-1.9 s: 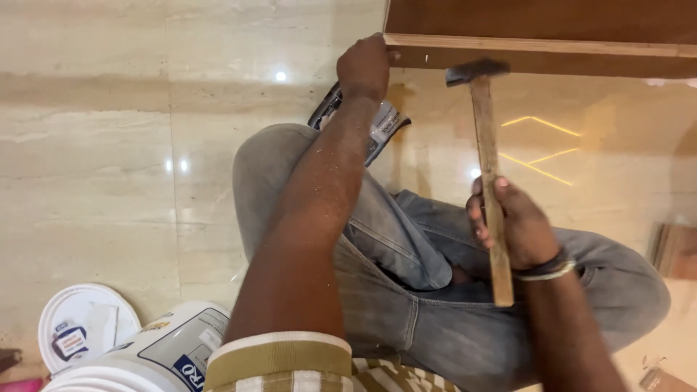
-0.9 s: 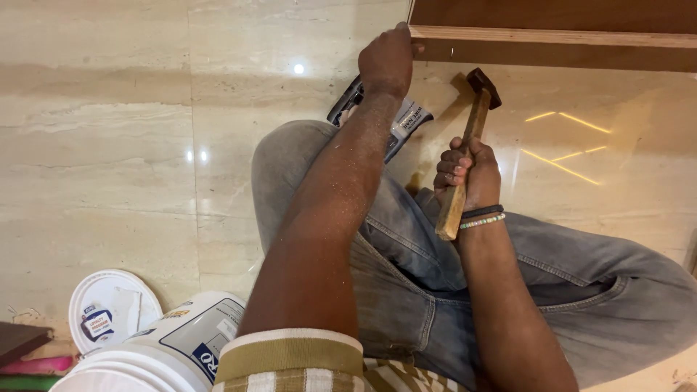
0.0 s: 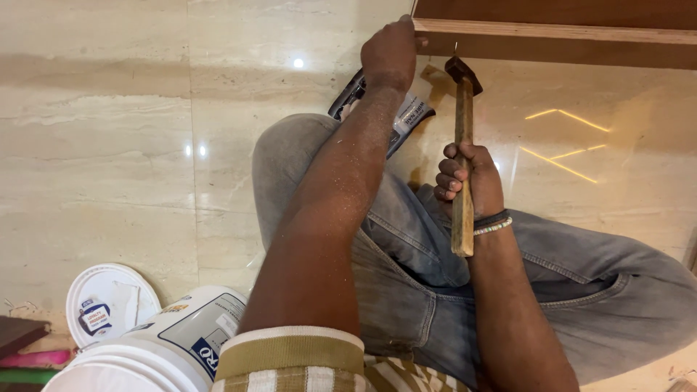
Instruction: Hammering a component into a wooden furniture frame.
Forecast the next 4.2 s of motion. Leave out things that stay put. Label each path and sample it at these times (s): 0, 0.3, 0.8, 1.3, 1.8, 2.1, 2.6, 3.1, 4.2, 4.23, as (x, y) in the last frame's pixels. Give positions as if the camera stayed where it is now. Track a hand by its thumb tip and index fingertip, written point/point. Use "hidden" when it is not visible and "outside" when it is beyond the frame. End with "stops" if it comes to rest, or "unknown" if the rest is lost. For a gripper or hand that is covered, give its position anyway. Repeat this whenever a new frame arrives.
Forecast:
wooden-handled hammer: (464, 142) (462, 139) (459, 138) (457, 134) (459, 121) (460, 119) (462, 122) (468, 124) (473, 130) (473, 130)
right hand: (464, 142)/(452, 152) (467, 140)/(457, 152) (459, 137)/(458, 151) (458, 132)/(457, 145) (465, 116)/(460, 127) (466, 112)/(462, 125) (466, 117)/(463, 130) (471, 122)/(466, 132) (477, 131)/(466, 134) (476, 132)/(465, 135)

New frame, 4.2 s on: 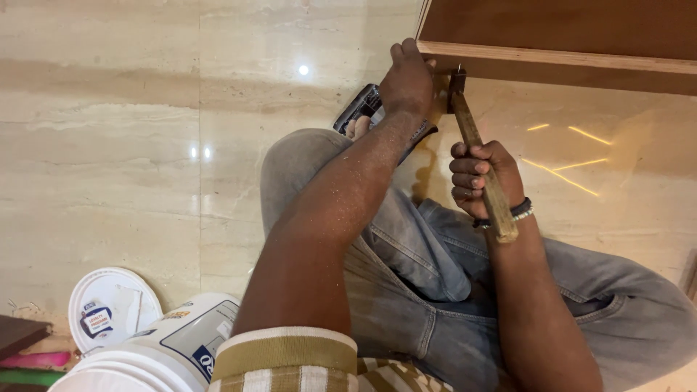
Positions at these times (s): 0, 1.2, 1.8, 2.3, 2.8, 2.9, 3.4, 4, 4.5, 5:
wooden-handled hammer: (475, 146) (479, 157) (503, 140) (500, 146) (492, 153) (495, 159) (523, 139) (549, 124) (540, 128) (548, 127)
right hand: (477, 148)/(467, 150) (480, 165)/(461, 161) (498, 144)/(508, 159) (498, 151)/(505, 154) (488, 157)/(497, 155) (493, 164)/(500, 166) (517, 163)/(525, 156) (542, 140)/(556, 128) (534, 142)/(547, 129) (541, 141)/(555, 127)

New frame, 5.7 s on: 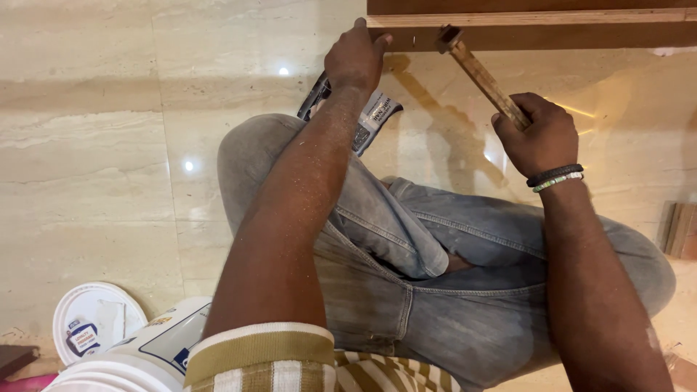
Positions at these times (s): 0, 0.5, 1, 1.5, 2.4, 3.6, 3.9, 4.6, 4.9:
wooden-handled hammer: (502, 100) (507, 127) (524, 96) (507, 120) (517, 133) (515, 133) (514, 132) stops
left hand: (390, 36)/(365, 36) (380, 35)/(367, 37) (377, 36)/(364, 39) (378, 43)/(363, 41) (384, 36)/(362, 37) (384, 33)/(362, 35) (385, 33)/(361, 33) (383, 34)/(359, 44) (396, 51)/(367, 65)
right hand: (496, 117)/(508, 106) (489, 134)/(495, 113) (507, 105)/(508, 92) (489, 128)/(495, 112) (509, 143)/(527, 131) (500, 143)/(509, 131) (501, 143)/(511, 129) stops

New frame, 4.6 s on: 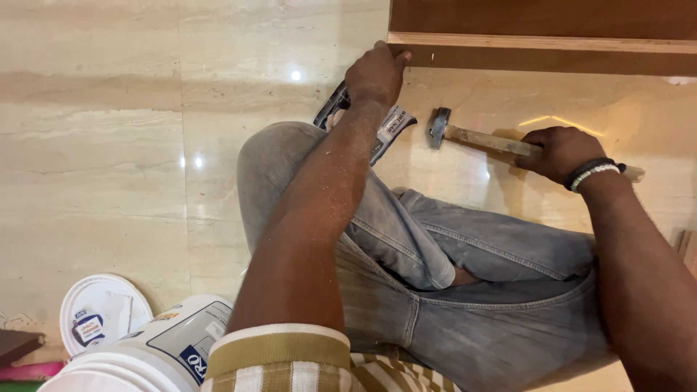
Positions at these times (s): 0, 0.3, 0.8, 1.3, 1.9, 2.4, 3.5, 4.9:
wooden-handled hammer: (528, 150) (527, 148) (556, 137) (542, 143) (542, 129) (519, 130) (522, 106) (524, 119)
left hand: (409, 53)/(384, 62) (420, 69)/(390, 81) (462, 135)/(457, 71) (458, 124)/(458, 85) (442, 130)/(422, 96) (421, 61)/(393, 49) (408, 60)/(390, 58) (436, 88)/(411, 77)
right hand: (517, 162)/(526, 146) (519, 163)/(530, 147) (545, 149)/(552, 129) (538, 156)/(550, 139) (537, 141)/(548, 130) (518, 139)/(523, 153) (543, 117)/(545, 115) (527, 126)/(535, 118)

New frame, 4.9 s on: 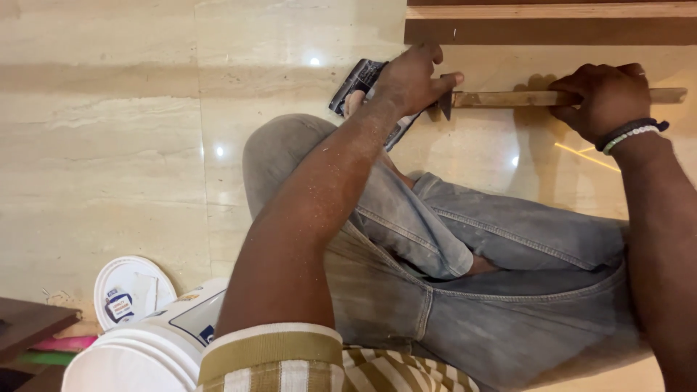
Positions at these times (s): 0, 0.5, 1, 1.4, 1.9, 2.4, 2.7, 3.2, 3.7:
wooden-handled hammer: (555, 98) (560, 100) (554, 98) (552, 98) (556, 98) (530, 97) (582, 61) (589, 96) (635, 83)
left hand: (455, 68)/(427, 56) (453, 79)/(430, 67) (461, 94)/(443, 57) (454, 118)/(449, 65) (456, 120)/(452, 72) (494, 117)/(470, 78) (491, 52)/(463, 55) (470, 40)/(445, 55) (468, 64)/(444, 71)
right hand: (559, 106)/(568, 97) (559, 116)/(572, 98) (555, 115)/(569, 92) (555, 114)/(570, 91) (559, 113)/(574, 92) (528, 107)/(536, 90) (561, 86)/(560, 81) (622, 81)/(615, 97) outside/(688, 105)

